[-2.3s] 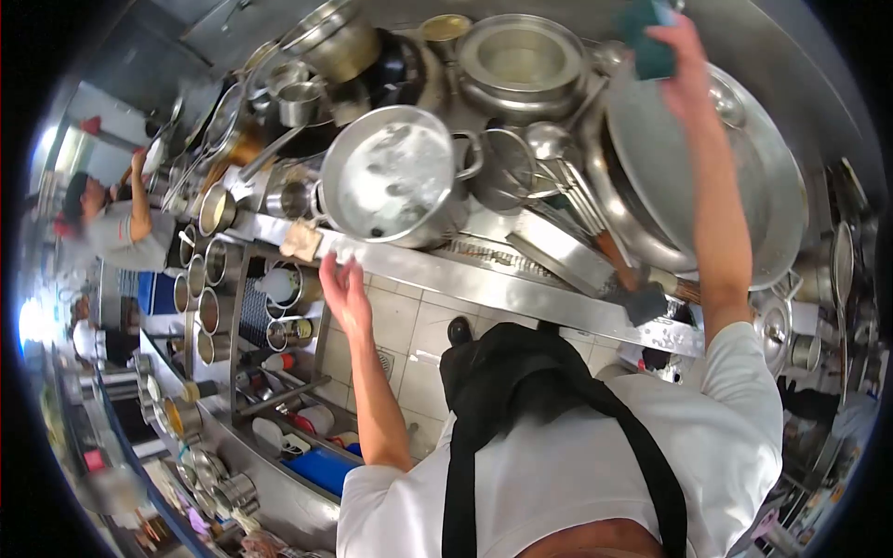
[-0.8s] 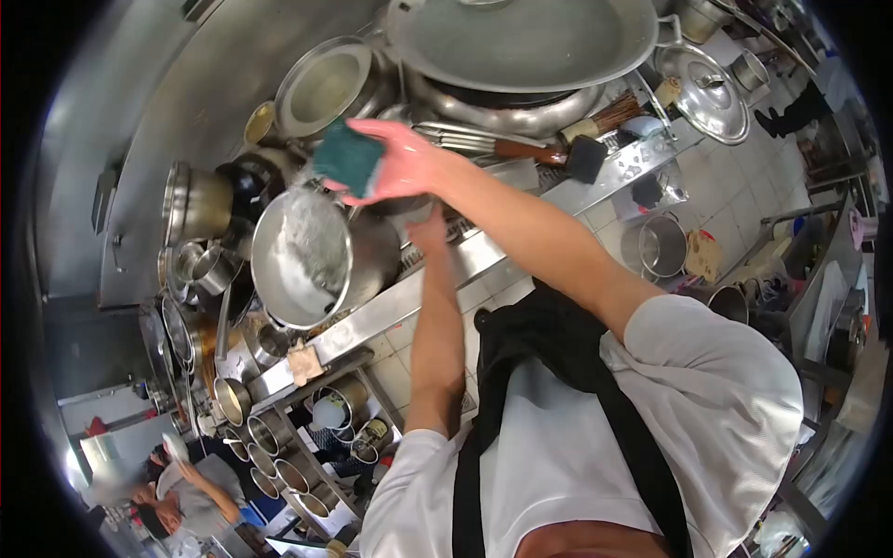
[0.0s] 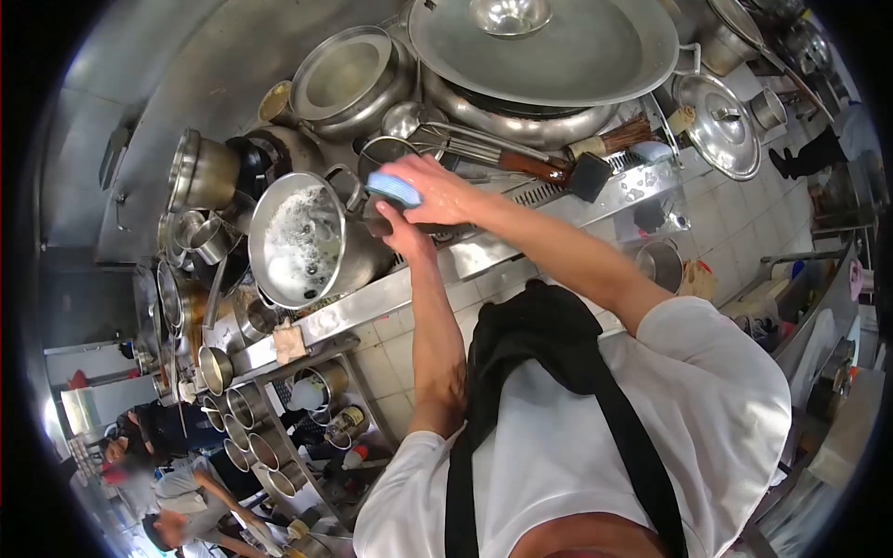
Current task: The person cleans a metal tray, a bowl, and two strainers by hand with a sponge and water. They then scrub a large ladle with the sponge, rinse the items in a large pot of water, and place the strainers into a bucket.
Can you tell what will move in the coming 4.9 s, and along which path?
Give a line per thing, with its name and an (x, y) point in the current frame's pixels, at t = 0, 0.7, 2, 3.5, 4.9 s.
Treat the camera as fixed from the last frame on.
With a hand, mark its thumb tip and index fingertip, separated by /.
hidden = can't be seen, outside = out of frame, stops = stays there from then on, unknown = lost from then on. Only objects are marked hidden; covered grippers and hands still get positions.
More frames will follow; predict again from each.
blue and green sponge: (393, 191) (467, 169) (434, 247) (479, 233) (483, 186)
rectangular metal tray: (416, 220) (422, 201) (456, 224) (459, 231) (447, 199)
left hand: (382, 204)/(382, 198) (396, 197)/(384, 197) (415, 233)/(438, 223) (459, 264)/(447, 240) (443, 211)/(447, 208)
right hand: (409, 217)/(384, 177) (472, 196)/(475, 174) (445, 259)/(445, 231) (471, 239)/(484, 236) (469, 195)/(472, 186)

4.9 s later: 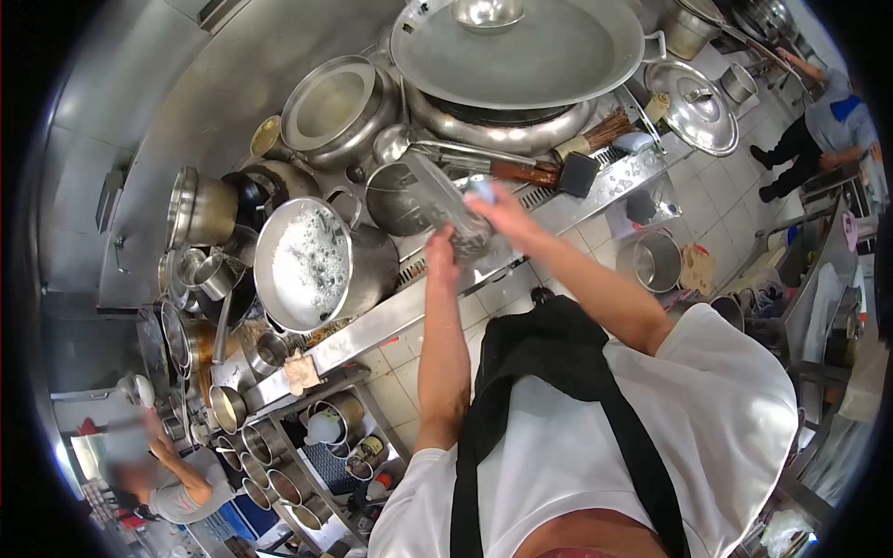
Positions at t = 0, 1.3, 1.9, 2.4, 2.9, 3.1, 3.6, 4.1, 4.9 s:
blue and green sponge: (480, 193) (416, 210) (459, 190) (540, 187) stops
rectangular metal tray: (448, 206) (440, 261) (431, 247) (449, 169) (449, 183) (444, 186) (431, 202) (438, 200) (432, 215)
small steel bowl: (488, 11) (488, 11) (488, 11) (469, 26) (425, 25) (388, 60) (351, 84) (478, 39) (355, 112)
left hand: (444, 222)/(447, 220) (443, 278)/(426, 267) (443, 271)/(425, 252) (441, 183)/(421, 186) (410, 158)/(399, 164) (406, 155)/(391, 162) (399, 160)/(387, 163) (410, 202)/(385, 182) (419, 178)/(408, 168)
right hand: (468, 200)/(470, 192) (421, 221)/(415, 204) (451, 196)/(462, 191) (497, 38)/(500, 27) (443, 49)/(434, 47) (402, 86)/(396, 85) (398, 90)/(400, 62) (493, 60)/(493, 53) (403, 102)/(401, 77)

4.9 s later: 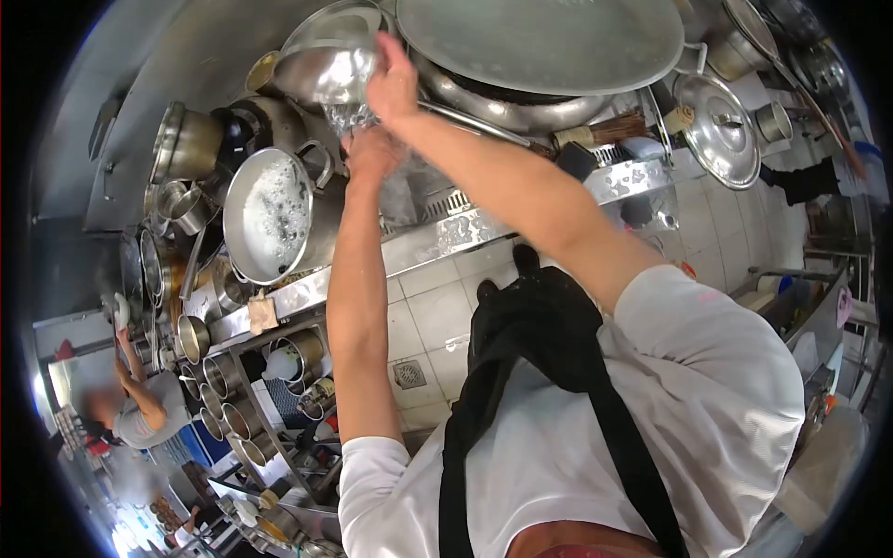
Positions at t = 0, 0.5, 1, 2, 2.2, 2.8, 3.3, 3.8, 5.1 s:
blue and green sponge: (526, 173) (526, 173) (526, 173) (526, 173) (511, 163) (257, 202) (379, 143) (387, 200) (384, 226)
rectangular metal tray: (396, 188) (411, 151) (412, 155) (525, 48) (547, 31) stops
small steel bowl: (328, 73) (486, 9) (393, 4) outside stops
fine mesh strainer with wire handle: (370, 145) (370, 145) (370, 145) (370, 145) (370, 145) (358, 178) (401, 210) (420, 229) (402, 204)
left hand: (395, 144)/(386, 131) (390, 131)/(382, 119) (403, 113)/(393, 107) (424, 142)/(426, 141) (424, 142)/(429, 143) (399, 212)/(407, 210) (393, 243)/(400, 243) (405, 264)/(409, 271) (408, 259)/(412, 255)
right hand: (386, 64)/(389, 36) (511, 29)/(519, 17) (445, 26)/(460, 21) (485, 6)/outside (499, 176)/(506, 152) (271, 212)/(251, 209) (359, 185)/(350, 155) (388, 193)/(388, 187) (369, 210)/(352, 197)

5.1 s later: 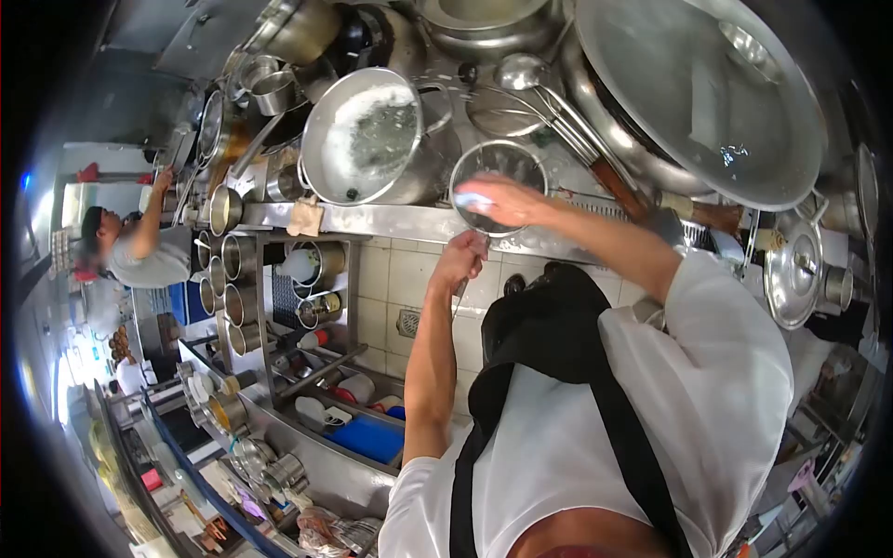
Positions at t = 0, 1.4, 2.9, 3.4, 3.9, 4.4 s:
blue and green sponge: (472, 199) (477, 166) (514, 156) (605, 216) stops
small steel bowl: (749, 52) (749, 52) (749, 52) (749, 52) (745, 28) (653, 21)
fine mesh strainer with wire handle: (498, 187) (343, 20) (427, 17) (507, 83) (518, 74) (535, 59)
left hand: (482, 244)/(487, 241) (425, 77)/(478, 91) (456, 92)/(477, 104) (514, 136)/(518, 134) (519, 114)/(523, 123) (547, 76)/(551, 75)
right hand: (471, 184)/(460, 163) (506, 186)/(500, 160) (551, 167)/(548, 142) (714, 61)/(719, 64) (739, 44)/(739, 43) (669, 48)/(686, 41)

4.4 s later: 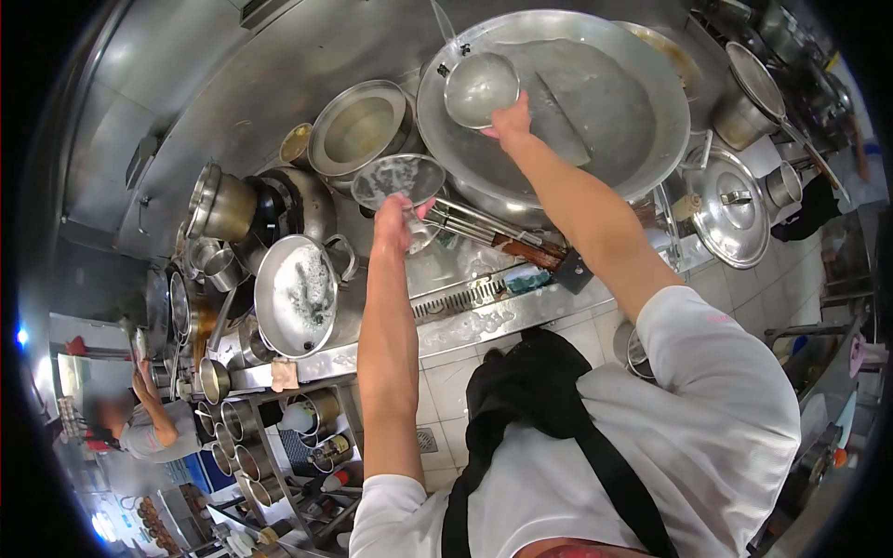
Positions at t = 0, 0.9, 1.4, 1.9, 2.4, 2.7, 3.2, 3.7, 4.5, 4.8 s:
small steel bowl: (481, 89) (468, 101) (387, 87) (463, 98) (369, 102) (437, 63) (597, 67) stops
fine mesh strainer with wire handle: (398, 183) (380, 156) (375, 169) (345, 163) (359, 155) (312, 110) (436, 56) (487, 95) outside (684, 174)
left hand: (406, 197)/(410, 193) (375, 199)/(357, 172) (391, 213)/(372, 193) (362, 212)/(344, 203) (378, 170)/(377, 167) (335, 143)/(338, 141) (458, 92)/(473, 90) (482, 112)/(482, 118) (483, 1)/outside unknown
right hand: (497, 110)/(511, 91) (492, 122)/(506, 89) (414, 102)/(421, 96) (486, 118)/(506, 83) (398, 114)/(404, 107) (451, 94)/(459, 90) (503, 101)/(509, 94) (535, 139)/(542, 144) outside unknown

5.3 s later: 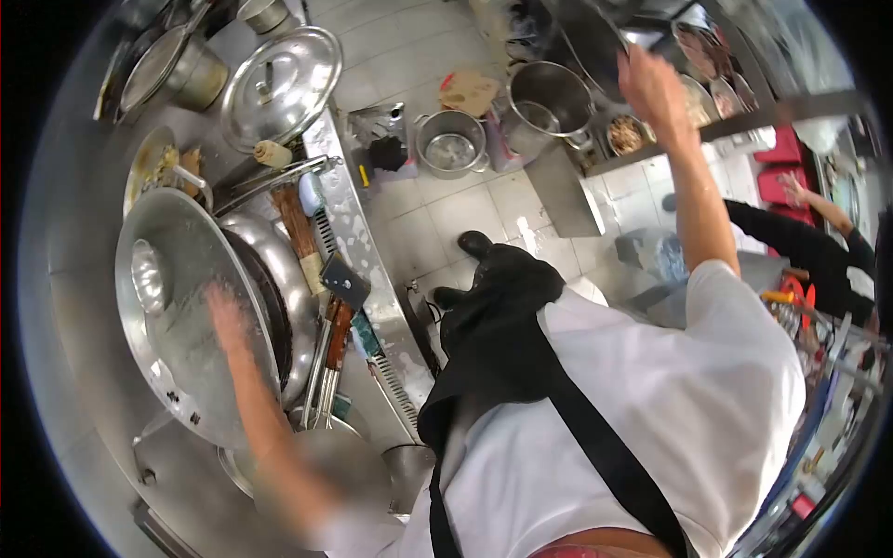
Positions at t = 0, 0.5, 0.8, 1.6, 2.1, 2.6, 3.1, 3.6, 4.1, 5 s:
blue and green sponge: (366, 335) (366, 335) (366, 335) (366, 335) (366, 335) (366, 335) (366, 335) (413, 548) (343, 541) (362, 464)
rectangular metal tray: (200, 320) (183, 335) (186, 341) (121, 166) (601, 52) (524, 94) hidden hidden hidden hidden
fine mesh strainer with wire handle: (593, 42) (584, 38) (606, 17) hidden hidden hidden hidden hidden hidden hidden
wire skimmer with wooden handle: (328, 395) (328, 395) (328, 395) (328, 395) (328, 395) (328, 395) (328, 395) (328, 395) (326, 394) (390, 448)
left hand: (234, 307)/(223, 287) (143, 373)/(137, 378) (195, 352)/(169, 372) (147, 193)/(115, 191) (573, 50)/(561, 3) (414, 351)/(395, 351) (409, 423)/(402, 424) (399, 437)/(392, 433) (332, 369)/(333, 369) (421, 430)/(420, 430)
right hand: (622, 57)/(628, 54) (607, 33)/(610, 23) (626, 25)/(629, 13) (526, 86)/(524, 50) (628, 59)/(634, 59) (553, 85)/(555, 83) (355, 347)/(345, 347) (410, 545)/(401, 551) (356, 542)/(336, 541) (384, 458)/(380, 468)

